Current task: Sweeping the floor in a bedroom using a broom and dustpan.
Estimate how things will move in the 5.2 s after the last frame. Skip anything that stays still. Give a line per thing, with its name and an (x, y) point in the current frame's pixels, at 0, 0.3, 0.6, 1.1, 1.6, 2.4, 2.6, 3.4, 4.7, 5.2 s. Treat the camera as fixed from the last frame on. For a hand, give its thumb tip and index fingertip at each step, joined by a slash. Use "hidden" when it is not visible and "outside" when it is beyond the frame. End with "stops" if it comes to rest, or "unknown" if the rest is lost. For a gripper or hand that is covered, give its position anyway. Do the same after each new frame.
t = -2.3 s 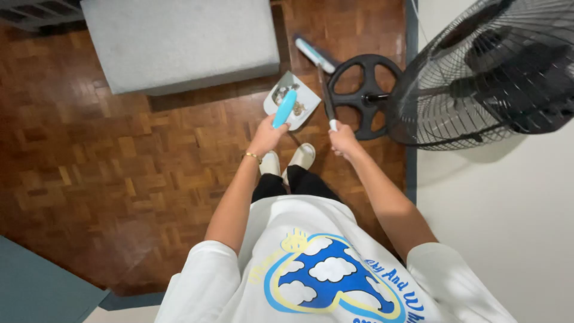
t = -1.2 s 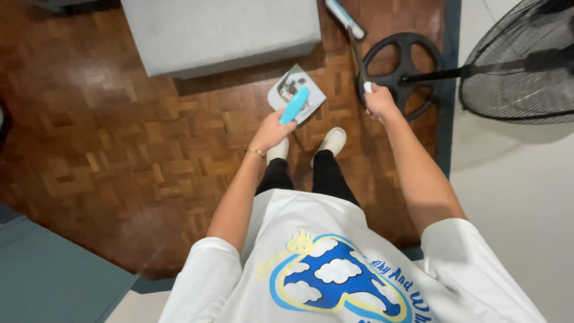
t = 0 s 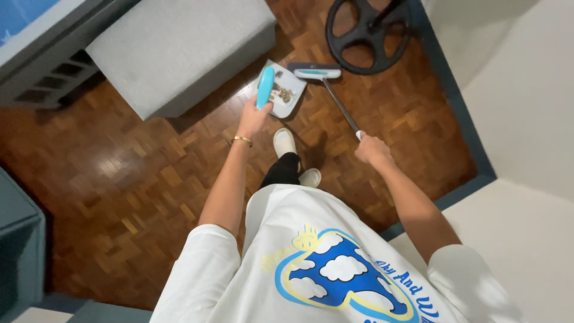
broom with white and blue head: (328, 87) (357, 119) (376, 138) (402, 142) (357, 127) (328, 146) (344, 130) (312, 141) (394, 190) (436, 199)
gray dustpan with blue handle: (278, 90) (301, 109) (318, 124) (317, 135) (293, 131) (290, 131) (287, 128) (285, 126) (348, 166) (372, 178)
left hand: (272, 105)/(269, 101) (294, 127)/(291, 121) (302, 138)/(300, 133) (298, 141)/(294, 133) (282, 143)/(279, 138) (284, 139)/(283, 134) (282, 138)/(281, 130) (284, 137)/(282, 132) (348, 182)/(347, 172) (372, 195)/(368, 186)
right hand: (360, 149)/(362, 135) (382, 174)/(382, 165) (402, 186)/(405, 180) (404, 188)/(405, 183) (355, 173)/(356, 167) (352, 188)/(357, 182) (360, 178)/(365, 173) (322, 192)/(325, 183) (406, 251)/(412, 245) (428, 231)/(426, 227)

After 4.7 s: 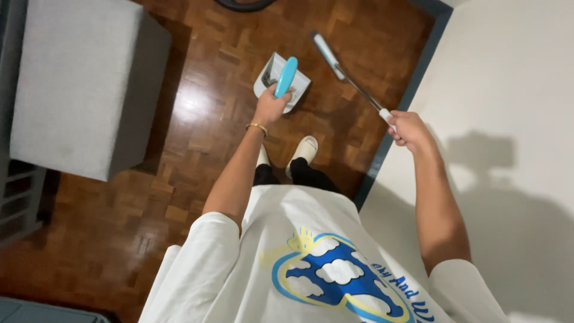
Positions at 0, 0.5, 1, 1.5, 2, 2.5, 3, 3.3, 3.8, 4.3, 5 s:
broom with white and blue head: (343, 74) (393, 57) (356, 74) (347, 100) (356, 64) (362, 22) (327, 74) (318, 87) (265, 73) (195, 53) outside
gray dustpan with blue handle: (283, 82) (317, 79) (322, 80) (318, 88) (303, 85) (298, 74) (296, 74) (284, 79) (226, 83) (163, 79) (150, 2)
left hand: (294, 95)/(289, 89) (327, 93)/(320, 89) (326, 95)/(320, 89) (319, 103)/(314, 99) (304, 97)/(299, 94) (302, 91)/(297, 88) (305, 89)/(298, 81) (300, 93)/(292, 86) (233, 103)/(232, 98) (180, 97)/(177, 97) (151, 19)/(150, 21)
right hand: (390, 119)/(394, 111) (405, 91)/(403, 90) (370, 128)/(368, 121) (389, 135)/(384, 129) (406, 93)/(405, 86) (375, 62)/(373, 63) (354, 126)/(352, 119) (356, 120)/(354, 120) (316, 106)/(318, 101) (261, 84)/(265, 76) outside

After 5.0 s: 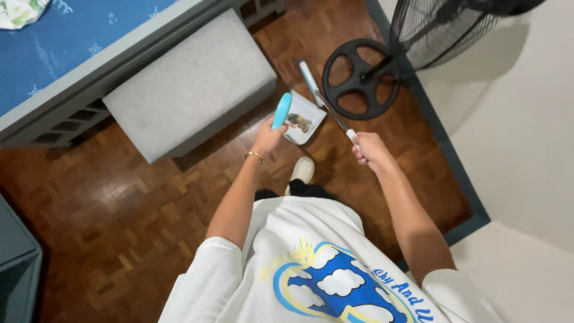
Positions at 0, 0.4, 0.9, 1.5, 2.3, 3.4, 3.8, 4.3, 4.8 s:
broom with white and blue head: (323, 100) (331, 49) (325, 7) outside outside outside outside outside outside
gray dustpan with blue handle: (296, 117) (303, 72) (287, 15) outside outside outside outside outside outside
left hand: (288, 127)/(285, 124) (300, 90)/(298, 88) (287, 29)/(285, 30) (269, 3)/(267, 5) outside outside outside outside outside
right hand: (354, 137)/(357, 134) (357, 98)/(360, 96) (347, 51)/(353, 53) (335, 11)/(338, 14) (316, 13)/(320, 18) outside outside outside outside

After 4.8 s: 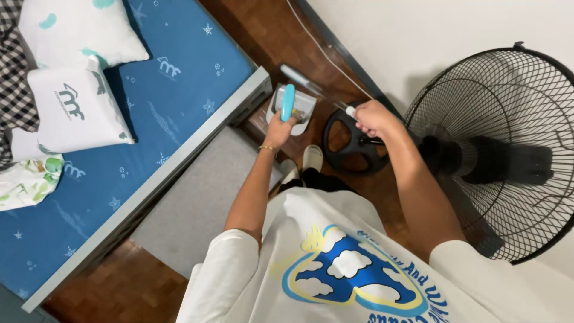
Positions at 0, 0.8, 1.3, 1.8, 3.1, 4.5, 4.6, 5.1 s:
broom with white and blue head: (316, 91) (314, 111) (334, 52) (321, 72) (348, 70) (345, 63) (339, 73) (324, 105)
gray dustpan with blue handle: (291, 107) (287, 109) (288, 111) (290, 112) (298, 101) stops
left hand: (296, 119)/(292, 117) (298, 121)/(296, 118) (297, 131)/(292, 128) (297, 131)/(293, 128) (304, 115)/(301, 110) (302, 110)/(300, 107) stops
right hand: (358, 114)/(354, 118) (366, 131)/(366, 129) (353, 94)/(354, 92) (337, 118)/(341, 114) (353, 108)/(350, 110) (351, 102)/(353, 104) (346, 112)/(348, 113) (364, 124)/(360, 133)

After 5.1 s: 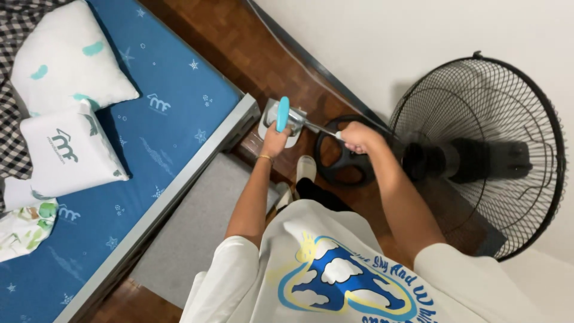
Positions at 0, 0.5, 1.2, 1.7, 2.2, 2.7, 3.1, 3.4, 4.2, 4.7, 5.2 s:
broom with white and blue head: (309, 124) (326, 102) (307, 145) (322, 121) (338, 119) (308, 138) (302, 99) (291, 68) (279, 26) (279, 36) (263, 17)
gray dustpan with blue handle: (281, 120) (284, 125) (277, 139) (279, 139) (284, 135) (281, 134) (278, 122) (276, 102) (265, 58) (261, 51) (248, 45)
left hand: (290, 129)/(287, 129) (293, 135)/(288, 130) (286, 148)/(280, 142) (287, 148)/(280, 142) (291, 145)/(287, 140) (292, 143)/(287, 137) (285, 126)/(281, 123) (278, 108)/(275, 106) (275, 64)/(270, 65) (274, 61)/(270, 61) (261, 51)/(254, 51)
right hand: (349, 137)/(346, 146) (355, 137)/(351, 138) (337, 161)/(334, 169) (355, 156)/(350, 155) (342, 163)/(343, 163) (340, 159)/(337, 164) (332, 125)/(329, 129) (321, 91)/(319, 97) (306, 51)/(307, 59) (308, 48)/(315, 57) (306, 6)/(308, 16)

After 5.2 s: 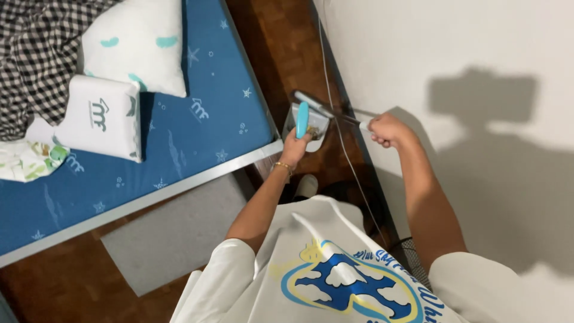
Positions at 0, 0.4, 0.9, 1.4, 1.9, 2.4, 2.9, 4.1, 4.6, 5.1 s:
broom with white and blue head: (330, 113) (317, 63) (319, 43) (308, 70) (300, 54) (272, 19) (295, 73) (284, 46) (305, 81) (305, 63)
gray dustpan with blue handle: (305, 125) (291, 108) (288, 96) (288, 92) (286, 92) (283, 91) (285, 93) (285, 98) (289, 101) (280, 82)
left hand: (313, 138)/(308, 130) (302, 122)/(297, 115) (302, 113)/(296, 108) (300, 113)/(295, 112) (299, 113)/(294, 111) (301, 113)/(293, 111) (300, 112)/(293, 109) (303, 116)/(296, 115) (302, 114)/(295, 113) (294, 96)/(288, 94)
right hand: (371, 127)/(369, 133) (354, 101)/(357, 98) (347, 84)/(345, 89) (342, 106)/(339, 111) (345, 66)/(341, 72) (306, 51)/(307, 51) (336, 102)/(337, 99) (324, 73)/(327, 72) (346, 94)/(350, 93) (361, 70)/(361, 66)

